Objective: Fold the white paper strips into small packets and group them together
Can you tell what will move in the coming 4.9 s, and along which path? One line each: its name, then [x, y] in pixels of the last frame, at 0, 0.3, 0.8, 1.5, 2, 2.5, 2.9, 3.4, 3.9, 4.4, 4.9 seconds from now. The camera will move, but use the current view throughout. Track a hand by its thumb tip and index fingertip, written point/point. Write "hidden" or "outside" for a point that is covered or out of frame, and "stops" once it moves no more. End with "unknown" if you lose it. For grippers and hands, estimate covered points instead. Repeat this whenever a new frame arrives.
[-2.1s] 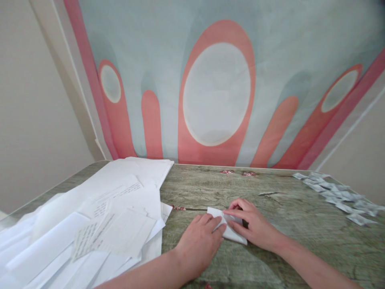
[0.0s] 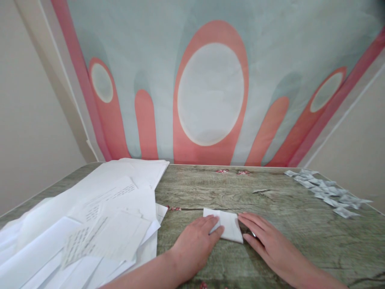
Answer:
left hand: [211, 242]/[224, 230] [211, 241]/[224, 230] [218, 242]/[224, 230] [224, 246]/[226, 229] [225, 250]/[225, 228] [230, 264]/[224, 227] [230, 265]/[224, 227] [230, 266]/[224, 227] [229, 264]/[227, 229] [224, 256]/[219, 243] [211, 257]/[208, 242]
right hand: [246, 237]/[237, 222] [246, 239]/[236, 225] [245, 242]/[237, 225] [236, 257]/[226, 232] [236, 263]/[224, 235] [235, 266]/[224, 236] [235, 266]/[224, 237] [239, 269]/[239, 243] [240, 246]/[230, 240] [240, 245]/[231, 242] [243, 245]/[233, 242]

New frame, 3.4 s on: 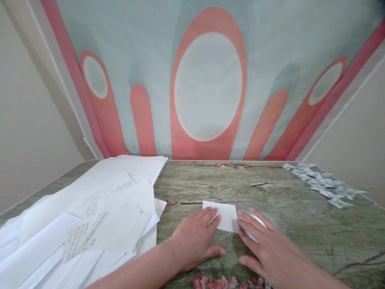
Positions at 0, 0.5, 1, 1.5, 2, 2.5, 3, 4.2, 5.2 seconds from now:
left hand: [226, 255]/[221, 219] [226, 254]/[224, 221] [221, 246]/[216, 234] [209, 248]/[206, 234] [226, 247]/[226, 232] [226, 248]/[227, 231] [220, 242]/[224, 229] [222, 245]/[223, 227] [221, 245]/[223, 226]
right hand: [235, 258]/[236, 234] [236, 237]/[227, 231] [237, 235]/[228, 233] [239, 235]/[230, 233] [247, 237]/[230, 227] [247, 234]/[231, 227] [236, 224]/[232, 227] [225, 211]/[231, 216] [225, 212]/[231, 216]

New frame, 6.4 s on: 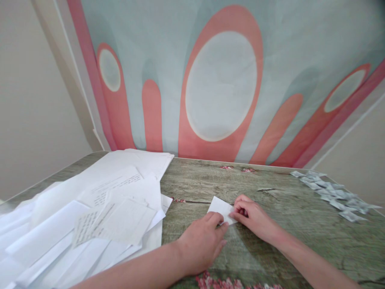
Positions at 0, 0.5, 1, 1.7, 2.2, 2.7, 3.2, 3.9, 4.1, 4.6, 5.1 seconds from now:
left hand: [227, 244]/[231, 227] [230, 245]/[230, 225] [234, 249]/[229, 226] [236, 251]/[231, 228] [236, 253]/[232, 228] [237, 253]/[231, 229] [233, 252]/[227, 231] [213, 223]/[219, 222] [215, 226]/[220, 223] [217, 224]/[219, 223] [219, 231]/[220, 233]
right hand: [231, 214]/[236, 218] [231, 213]/[236, 217] [245, 224]/[231, 221] [244, 231]/[234, 226] [258, 228]/[245, 221] [244, 234]/[234, 226] [245, 235]/[235, 225] [249, 237]/[229, 224] [249, 237]/[229, 224] [248, 236]/[228, 226] [248, 235]/[228, 228]

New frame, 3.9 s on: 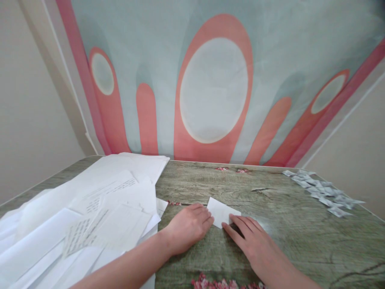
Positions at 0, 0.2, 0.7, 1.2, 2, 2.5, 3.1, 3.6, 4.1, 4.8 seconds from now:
left hand: [209, 225]/[214, 224] [211, 228]/[216, 225] [212, 226]/[215, 225] [215, 233]/[216, 235] [216, 236]/[223, 230] [218, 223]/[218, 227] [216, 220]/[214, 221] [216, 221]/[218, 215] stops
right hand: [244, 237]/[225, 225] [244, 238]/[225, 226] [243, 237]/[224, 227] [243, 236]/[223, 229] [251, 244]/[225, 236] [262, 249]/[227, 229] [260, 249]/[225, 233] [259, 251]/[225, 234] [259, 251]/[225, 234] [253, 248]/[223, 237]

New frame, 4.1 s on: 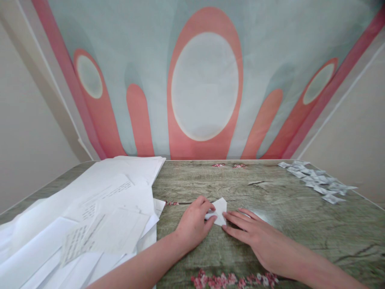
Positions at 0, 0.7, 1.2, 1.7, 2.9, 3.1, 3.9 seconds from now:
left hand: [213, 217]/[216, 213] [213, 218]/[216, 214] [218, 223]/[220, 218] [219, 249]/[217, 224] [207, 218]/[204, 208] stops
right hand: [256, 243]/[223, 230] [250, 241]/[220, 233] [248, 240]/[220, 232] [249, 242]/[220, 232] [242, 242]/[219, 230] [237, 241]/[215, 234] [223, 256]/[211, 228]

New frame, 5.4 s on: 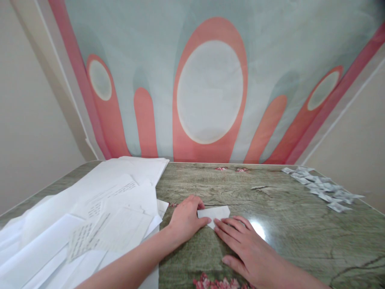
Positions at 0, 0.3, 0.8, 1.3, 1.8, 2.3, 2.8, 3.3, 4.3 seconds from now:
folded white paper: [215, 216] [215, 216] [216, 216] [217, 216] [218, 216] [218, 215] [219, 223] stops
left hand: [207, 220]/[203, 211] [207, 220]/[205, 213] [209, 220]/[213, 216] [210, 221]/[217, 218] [209, 222]/[213, 221] [212, 228]/[215, 220] [217, 232]/[218, 220] [217, 233]/[219, 219] [218, 237]/[218, 218]
right hand: [225, 263]/[213, 232] [226, 263]/[214, 231] [225, 262]/[214, 231] [226, 260]/[214, 232] [226, 261]/[215, 232] [227, 258]/[216, 232] [226, 240]/[220, 217] [225, 243]/[219, 220] [229, 240]/[227, 215]

